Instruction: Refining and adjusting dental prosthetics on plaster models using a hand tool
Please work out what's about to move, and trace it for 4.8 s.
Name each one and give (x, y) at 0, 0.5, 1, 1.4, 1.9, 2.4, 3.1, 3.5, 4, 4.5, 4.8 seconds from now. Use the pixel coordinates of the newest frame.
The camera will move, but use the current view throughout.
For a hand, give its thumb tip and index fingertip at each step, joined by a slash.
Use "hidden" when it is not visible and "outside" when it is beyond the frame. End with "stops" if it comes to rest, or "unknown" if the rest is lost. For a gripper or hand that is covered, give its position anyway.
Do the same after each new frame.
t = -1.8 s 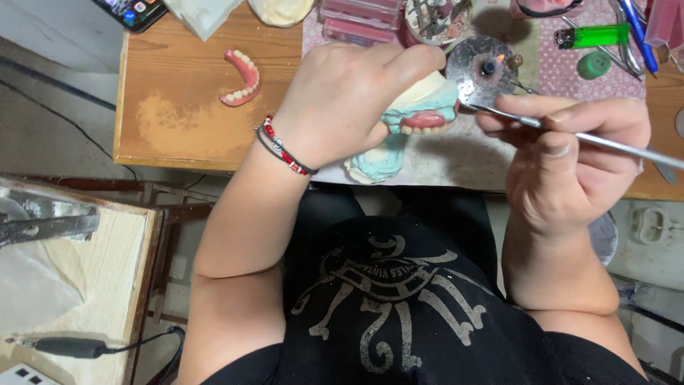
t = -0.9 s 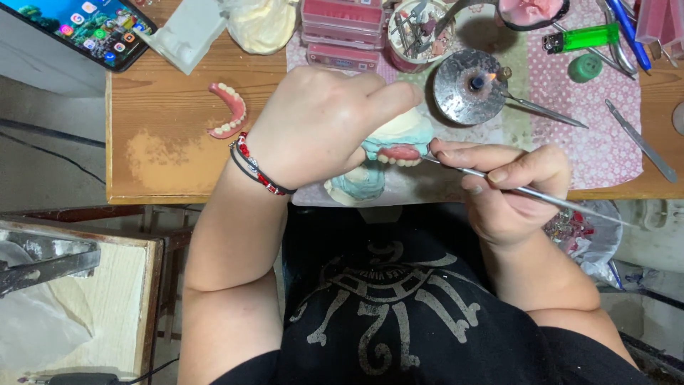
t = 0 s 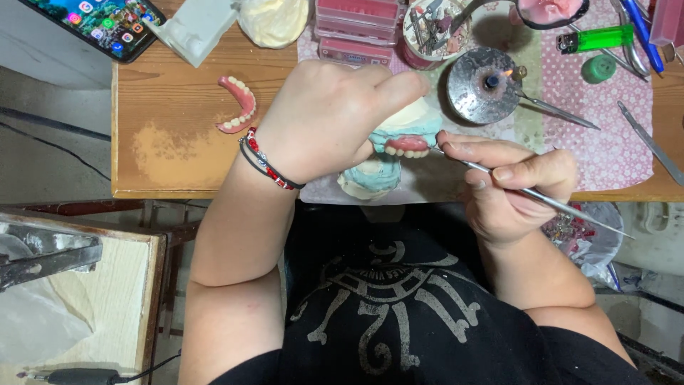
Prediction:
articulator with blue plaster dental models: (391, 143) (395, 147) (397, 146) (396, 147) (396, 149) (395, 145) (395, 144) (398, 141) (399, 138) (400, 134) (403, 130)
upper denture with pink palate: (406, 147) (409, 152) (411, 150) (411, 153) (413, 155) (416, 152) (419, 149) (426, 141) (429, 137) (429, 128) (430, 117)
double-ended metal wax spatula: (529, 191) (530, 199) (531, 204) (526, 201) (535, 179) (534, 173) (546, 141) (525, 117) (520, 92) (525, 75) (558, 71)
left hand: (369, 118)/(408, 90) (400, 130)/(413, 94) (399, 130)/(414, 96) (427, 142)/(417, 96) (378, 124)/(416, 101) (375, 124)/(408, 102) (379, 120)/(407, 101) (379, 114)/(413, 93) (381, 107)/(421, 76) (385, 103)/(410, 79) (378, 105)/(416, 68)
right hand: (477, 179)/(508, 177) (479, 183)/(511, 182) (479, 188)/(513, 189) (471, 187)/(501, 189) (472, 180)/(494, 172) (467, 173)/(494, 167) (474, 157)/(494, 148) (465, 140)/(476, 132) (461, 128)/(481, 110) (463, 118)/(485, 95) (503, 92)/(537, 68)

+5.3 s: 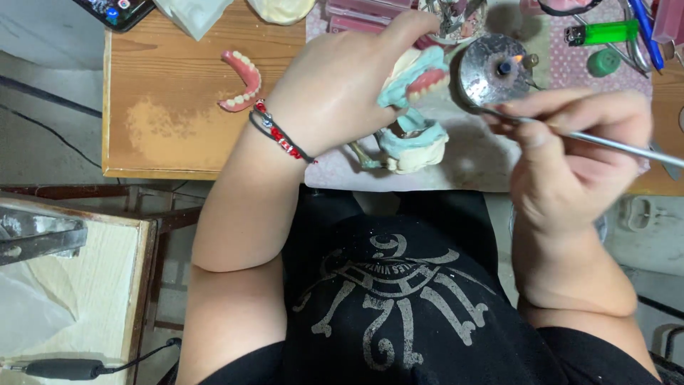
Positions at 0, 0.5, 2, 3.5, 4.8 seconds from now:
articulator with blue plaster dental models: (409, 107) (409, 98) (402, 101) (405, 98) (382, 123)
upper denture with pink palate: (429, 83) (433, 59) (428, 62) (426, 61) (387, 100)
double-ended metal wax spatula: (588, 138) (522, 135) (486, 150) (516, 141) (565, 103)
left hand: (388, 106)/(426, 27) (409, 94)/(403, 33) (405, 95)/(404, 20) (397, 94)/(397, 34) (396, 107)/(402, 60)
right hand: (529, 116)/(567, 116) (459, 97)/(502, 109) (434, 111)/(470, 131) (456, 109)/(507, 117) (492, 78)/(524, 83)

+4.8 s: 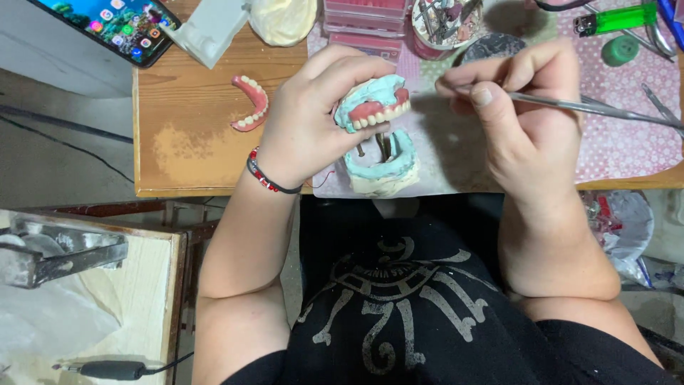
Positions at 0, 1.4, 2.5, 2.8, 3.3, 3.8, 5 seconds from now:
articulator with blue plaster dental models: (376, 135) (381, 144) (376, 152) stops
upper denture with pink palate: (379, 112) (381, 124) (383, 130) (384, 129) (381, 126) (382, 125) (380, 132)
double-ended metal wax spatula: (556, 104) (516, 130) (521, 116) (519, 114) (512, 120) (503, 125) (513, 120)
left hand: (390, 118)/(390, 73) (397, 114)/(394, 84) (382, 116)/(396, 90) (365, 120)/(396, 90) (362, 122)/(394, 89) (374, 119)/(394, 88) (382, 116)/(397, 95)
right hand: (479, 84)/(513, 86) (427, 121)/(456, 123) (445, 126)/(488, 113) (442, 125)/(482, 113) (435, 127)/(472, 117) (434, 125)/(475, 113) (456, 120)/(486, 108)

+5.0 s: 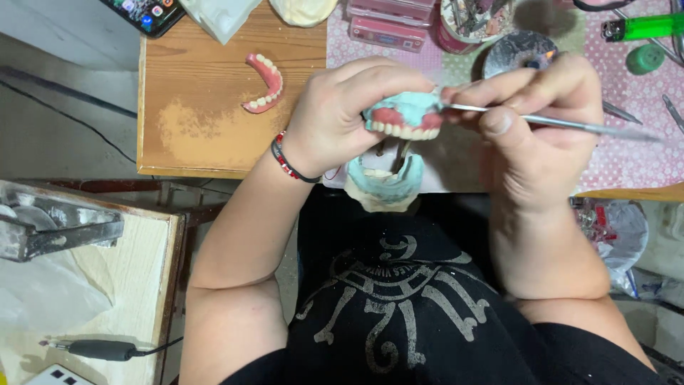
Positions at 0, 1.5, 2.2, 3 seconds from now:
upper denture with pink palate: (404, 124) (403, 123) (401, 124) (395, 113)
double-ended metal wax spatula: (550, 121) (516, 133) (506, 142) (505, 135)
left hand: (407, 107)/(427, 87) (415, 123)/(417, 91) (417, 123)/(417, 91) (416, 118)/(411, 82)
right hand: (490, 116)/(522, 107) (466, 122)/(507, 124) (463, 131)/(503, 134) (459, 129)/(489, 131)

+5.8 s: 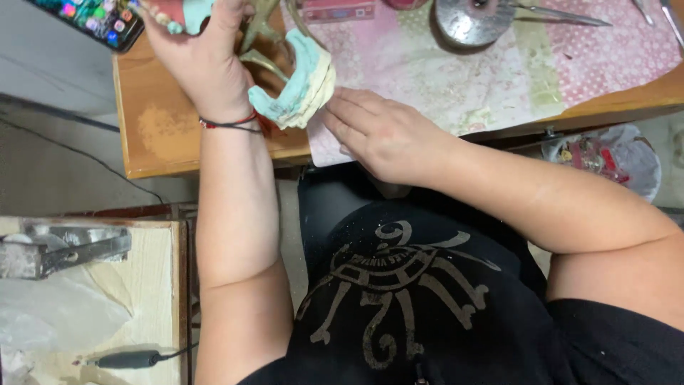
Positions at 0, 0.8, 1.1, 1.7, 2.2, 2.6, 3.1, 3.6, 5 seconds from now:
articulator with blue plaster dental models: (262, 53) (333, 51) (337, 58) (360, 48) (348, 60) (348, 60) (348, 78) (347, 86) (352, 91)
upper denture with pink palate: (162, 15) outside (318, 27) (342, 22) (338, 26) (338, 26) (349, 37) (350, 56) (365, 65)
double-ended metal wax spatula: (639, 10) (639, 10) (639, 10) (639, 10) (639, 10) outside outside (477, 47) outside
left hand: outside (327, 20)/outside (341, 37)/(305, 15) (311, 50)/outside (230, 10)/outside (361, 54)/outside (377, 60)/(369, 9) (381, 67)/(373, 22) (390, 79)/(383, 18)
right hand: (341, 139)/(324, 115) outside outside (616, 137)/(681, 85) (679, 30)/(673, 22) (636, 8)/outside (458, 31)/(476, 21) (413, 86)/(435, 78) (490, 5)/outside

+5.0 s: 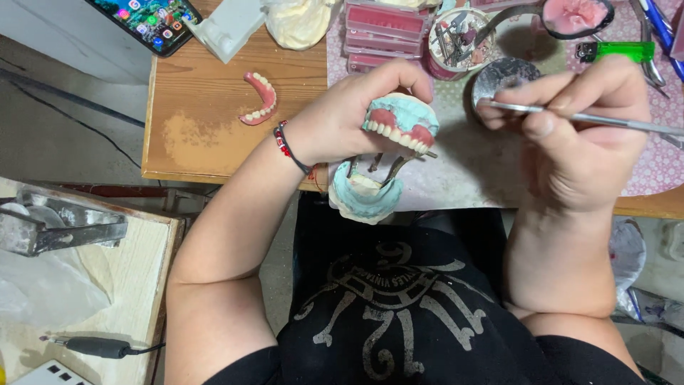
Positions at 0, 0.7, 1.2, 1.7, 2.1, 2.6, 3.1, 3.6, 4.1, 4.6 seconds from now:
articulator with blue plaster dental models: (383, 156) (404, 149) (403, 152) (402, 153) (401, 153) (391, 135) (366, 120) (371, 123) (428, 187) (555, 266)
upper denture with pink palate: (399, 132) (453, 126) (457, 128) (452, 143) (453, 147) (508, 159) (508, 159) (508, 159) (508, 159) hidden
double-ended metal wax spatula: hidden hidden hidden hidden hidden (342, 99) (582, 153) (654, 169) (661, 181) outside
left hand: (420, 153)/(426, 99) (406, 121)/(435, 87) (407, 125)/(445, 90) (401, 132)/(439, 97) (402, 130)/(440, 102) (418, 122)/(436, 80) (388, 93)/(376, 34) (387, 105)/(381, 45) (458, 168)/(456, 89) (586, 260)/(613, 196)
right hand: (527, 124)/(559, 109) (484, 115)/(521, 111) (493, 114)/(526, 96) (475, 140)/(504, 128) (476, 150)/(499, 142) (516, 96)/(557, 87) outside/(642, 133) (601, 157)/(614, 148) (621, 148)/(610, 142) outside

